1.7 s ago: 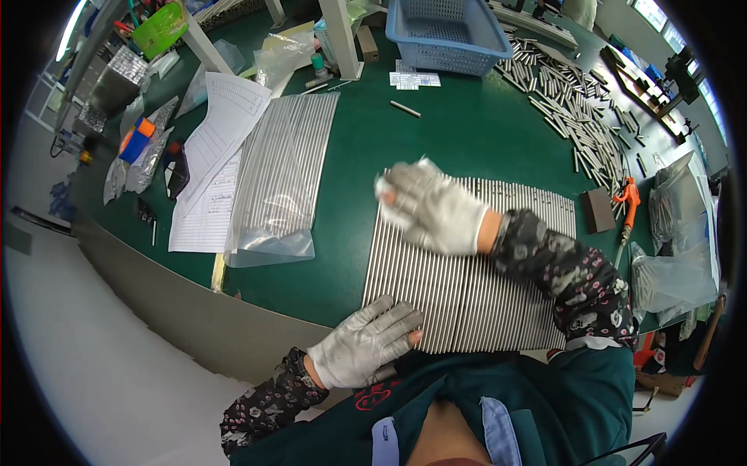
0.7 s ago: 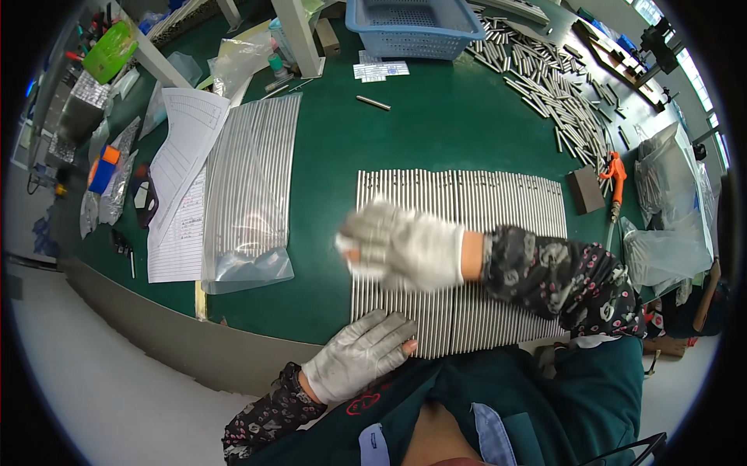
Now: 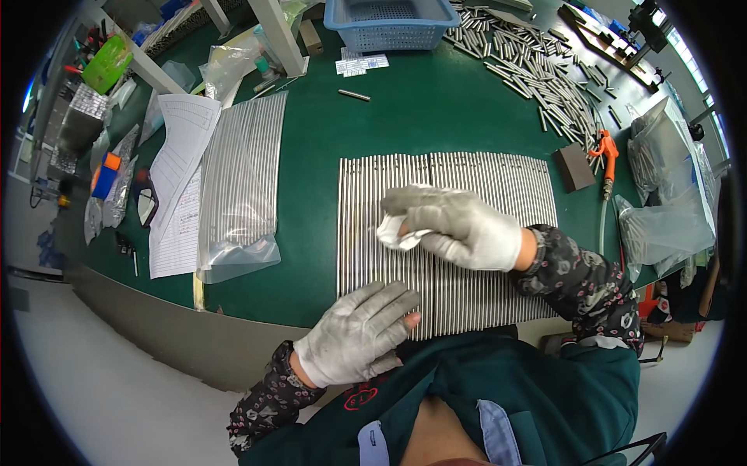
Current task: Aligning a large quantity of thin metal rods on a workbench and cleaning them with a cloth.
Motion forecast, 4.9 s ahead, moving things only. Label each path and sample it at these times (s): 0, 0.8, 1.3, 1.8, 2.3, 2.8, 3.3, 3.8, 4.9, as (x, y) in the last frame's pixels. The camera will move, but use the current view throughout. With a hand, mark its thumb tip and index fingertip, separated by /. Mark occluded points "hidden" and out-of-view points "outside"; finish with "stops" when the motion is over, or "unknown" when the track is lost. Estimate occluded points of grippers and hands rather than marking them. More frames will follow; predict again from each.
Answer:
white cleaning cloth: (394, 233) (345, 228) (328, 282) (324, 198) (544, 161) (395, 183) (374, 291) (381, 168) (443, 168)
row of long thin metal rods: (444, 247) (434, 249) (432, 235) (435, 248) (446, 235) (439, 239) (430, 237) (440, 243) (435, 240)
left hand: (395, 366)/(416, 314) (381, 345)/(417, 324) (384, 349)/(413, 330) (381, 362)/(414, 324) (460, 349)/(495, 295) (458, 352)/(486, 317) (434, 302)/(469, 296) (442, 345)/(483, 320) (492, 311)/(515, 305)
right hand: (423, 246)/(401, 232) (358, 244)/(331, 206) (354, 315)/(309, 280) (337, 207)/(323, 187) (563, 156)/(545, 139) (408, 290)/(377, 252) (400, 301)/(362, 266) (388, 181)/(375, 161) (449, 208)/(431, 168)

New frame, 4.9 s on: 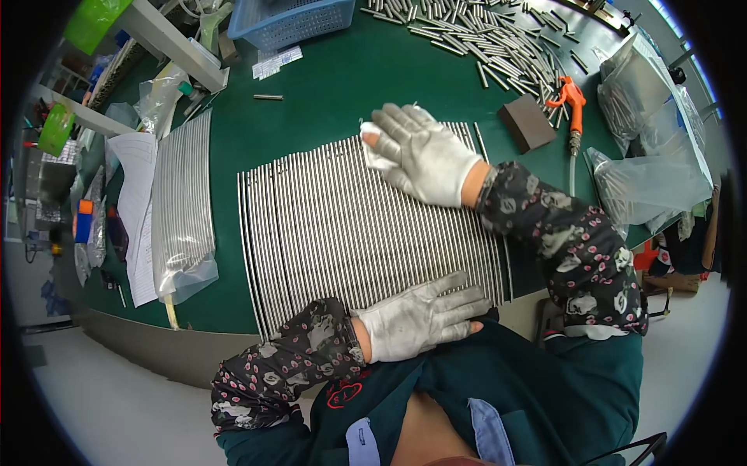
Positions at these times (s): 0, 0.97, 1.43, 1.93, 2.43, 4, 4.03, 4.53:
white cleaning cloth: (376, 149) (490, 137) (467, 242) (421, 138) (463, 133) (282, 372) (291, 377) (429, 226)
row of long thin metal rods: (376, 227) (376, 219) (374, 218) (376, 224) (379, 219) (364, 216) (366, 216) (373, 230)
left hand: (449, 297)/(480, 286) (466, 338)/(507, 293) (457, 357)/(496, 310) (457, 345)/(503, 306) (444, 325)/(488, 283) (296, 212)/(297, 173) (295, 212)/(297, 174) (292, 232)/(289, 190)
right hand: (388, 191)/(365, 152) (517, 146)/(478, 116) (462, 252)/(445, 207) (411, 161)/(404, 121) (459, 143)/(439, 114) (337, 356)/(315, 360) (341, 387)/(326, 391) (481, 225)/(457, 207)

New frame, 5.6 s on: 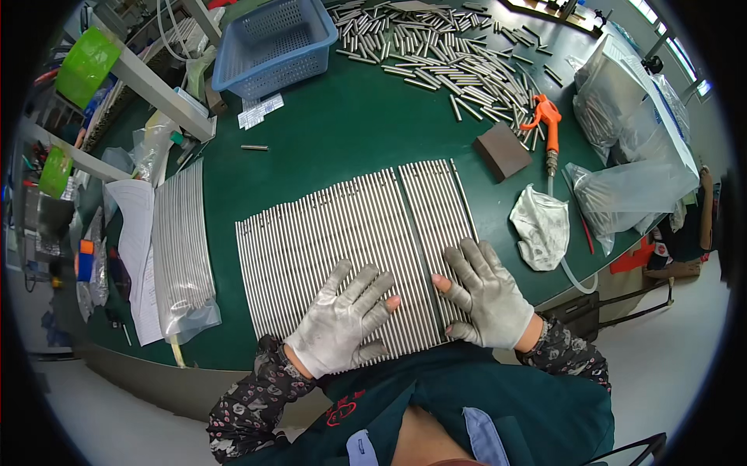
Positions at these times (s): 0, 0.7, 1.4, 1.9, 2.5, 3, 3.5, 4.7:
brown rectangular block: (502, 151) (502, 151) (502, 151) (502, 151) (494, 147) (469, 159) (475, 151) (420, 155)
right hand: (443, 338)/(432, 274) (442, 358)/(421, 296) (435, 356)/(419, 294) (465, 272)/(471, 204) (489, 164)/(504, 134) (455, 171)/(465, 143) (464, 163)/(471, 139) (412, 165)/(419, 147)

